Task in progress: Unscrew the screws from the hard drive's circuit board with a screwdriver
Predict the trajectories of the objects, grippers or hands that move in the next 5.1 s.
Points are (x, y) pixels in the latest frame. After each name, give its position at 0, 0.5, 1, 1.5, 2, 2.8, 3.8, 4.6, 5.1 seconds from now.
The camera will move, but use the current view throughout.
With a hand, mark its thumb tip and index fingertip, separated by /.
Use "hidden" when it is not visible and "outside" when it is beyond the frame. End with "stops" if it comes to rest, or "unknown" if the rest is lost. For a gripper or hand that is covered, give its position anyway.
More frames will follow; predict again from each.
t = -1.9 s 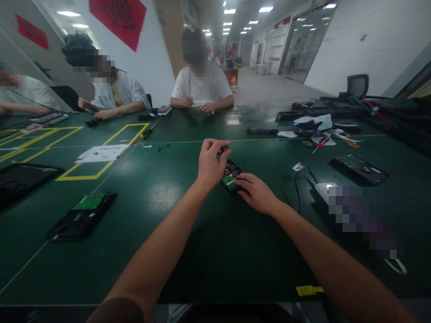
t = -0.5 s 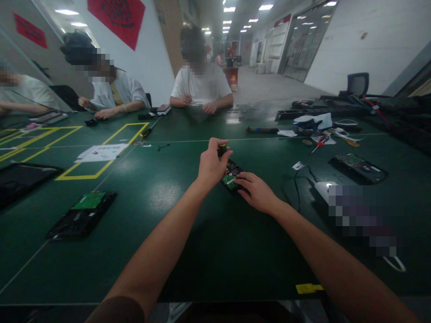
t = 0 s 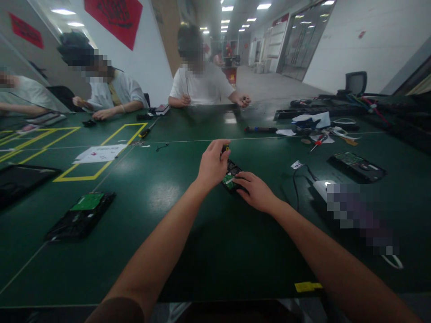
left hand: (227, 151)/(231, 143) (231, 152)/(229, 141) (227, 151)/(231, 142) (232, 153)/(225, 141) (223, 149)/(230, 140) (223, 147)/(229, 141) (223, 149)/(229, 141) (225, 149)/(227, 143) (222, 143)/(224, 148)

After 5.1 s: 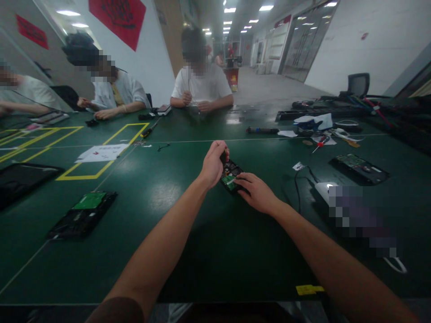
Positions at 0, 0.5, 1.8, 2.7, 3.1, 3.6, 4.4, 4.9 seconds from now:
left hand: (223, 143)/(225, 148) (223, 143)/(221, 148) (229, 146)/(232, 147) (226, 145)/(230, 150) (231, 147)/(234, 154) (233, 149)/(234, 153) (228, 144)/(229, 151) (229, 146)/(229, 150)

